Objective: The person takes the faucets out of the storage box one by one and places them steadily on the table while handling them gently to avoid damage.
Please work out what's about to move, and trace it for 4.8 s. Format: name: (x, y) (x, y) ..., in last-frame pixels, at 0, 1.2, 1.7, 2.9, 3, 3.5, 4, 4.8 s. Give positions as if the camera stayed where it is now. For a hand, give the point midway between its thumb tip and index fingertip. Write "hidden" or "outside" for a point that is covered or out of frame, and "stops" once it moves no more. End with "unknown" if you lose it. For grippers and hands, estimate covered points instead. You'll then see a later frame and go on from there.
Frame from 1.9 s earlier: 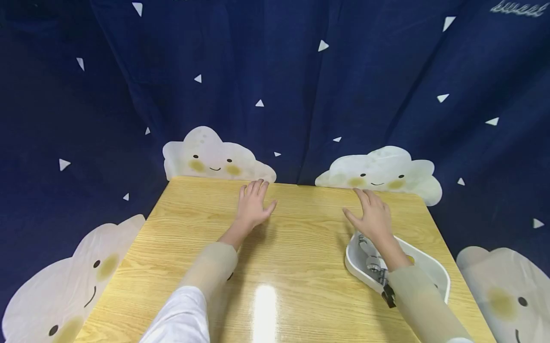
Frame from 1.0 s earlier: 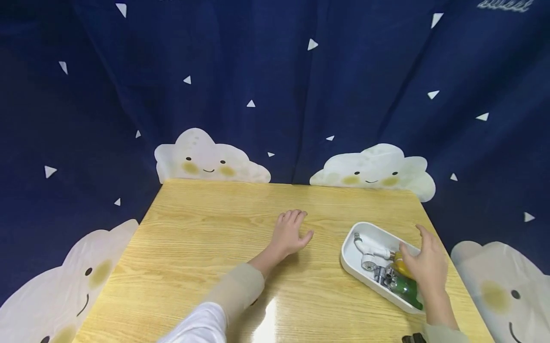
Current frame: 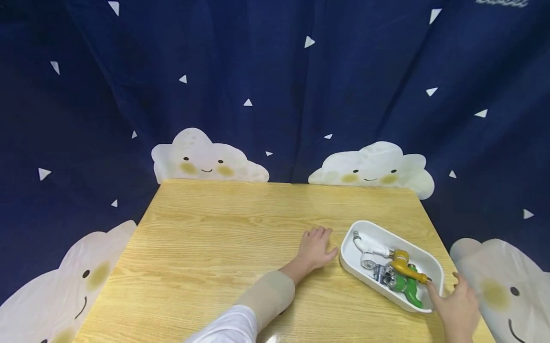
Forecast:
white plastic storage box: (391, 267) (392, 267) (393, 267) (384, 256) (383, 255) (376, 249) (368, 244) (353, 239)
left hand: (338, 238) (348, 239) (348, 239) (340, 240) (339, 240) (334, 240) (327, 240) (314, 236)
right hand: (446, 279) (439, 294) (440, 294) (432, 273) (430, 271) (421, 261) (411, 252) (394, 243)

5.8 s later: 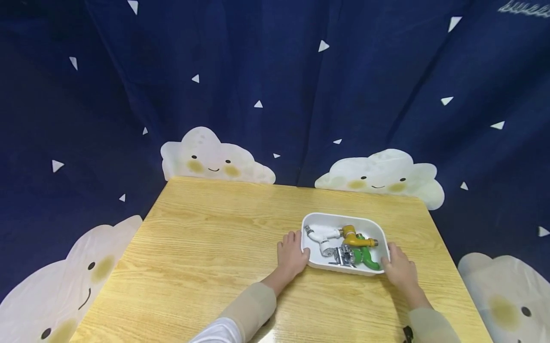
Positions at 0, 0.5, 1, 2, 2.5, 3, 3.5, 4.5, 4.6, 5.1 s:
white faucet: (323, 239) (323, 239) (323, 239) (323, 239) (323, 239) (323, 239) (330, 231) (331, 232) (330, 231) (331, 227)
left hand: (306, 240) (304, 240) (306, 235) (333, 238) (334, 243) (333, 243) (333, 246) (330, 246) (330, 245) (333, 241)

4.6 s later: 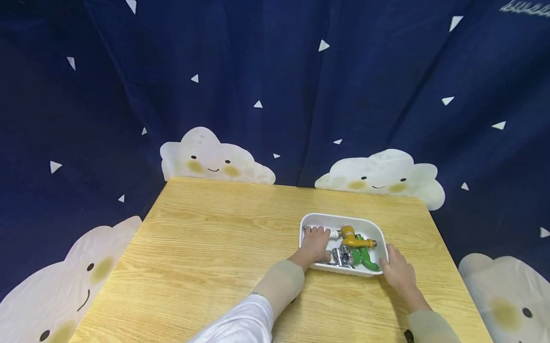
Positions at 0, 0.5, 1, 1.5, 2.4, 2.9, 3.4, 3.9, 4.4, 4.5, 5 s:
white faucet: (331, 233) (331, 230) (331, 224) (324, 210) (297, 198) (284, 203) (282, 214) (280, 220) stops
left hand: (330, 245) (333, 242) (334, 236) (328, 223) (304, 207) (292, 211) (289, 223) (287, 227) stops

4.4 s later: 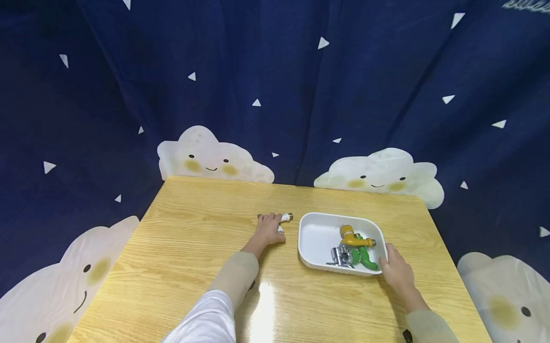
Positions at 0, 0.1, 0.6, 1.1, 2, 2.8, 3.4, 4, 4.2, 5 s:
left hand: (286, 226) (286, 226) (285, 226) (296, 215) (333, 231) (345, 251) (346, 255) (345, 255) (344, 254) (339, 253)

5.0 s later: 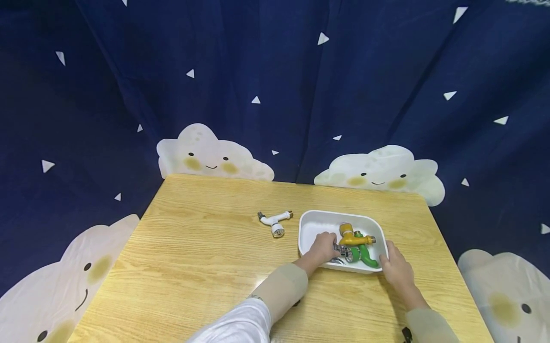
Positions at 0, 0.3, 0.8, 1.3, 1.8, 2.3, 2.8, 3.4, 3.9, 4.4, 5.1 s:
chrome lever faucet: (337, 252) (333, 251) (329, 248) (325, 244) (325, 235) (317, 222) (303, 208) (284, 204) (263, 205) (251, 209) (243, 215)
left hand: (340, 251) (336, 249) (331, 245) (328, 240) (327, 231) (322, 217) (308, 204) (290, 199) (270, 202) (257, 206) (247, 210)

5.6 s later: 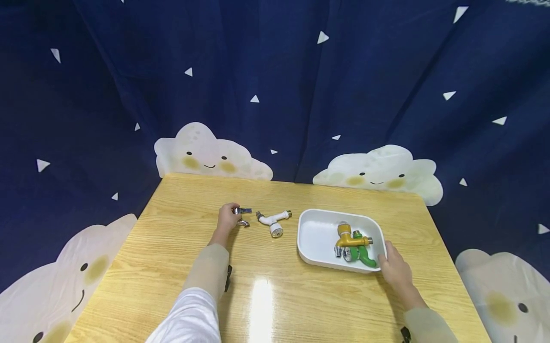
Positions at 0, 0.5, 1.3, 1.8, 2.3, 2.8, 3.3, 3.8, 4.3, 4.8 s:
left hand: (242, 211) (242, 210) (249, 200) (281, 190) (315, 197) (339, 213) (351, 230) (356, 242) (356, 247) (353, 249)

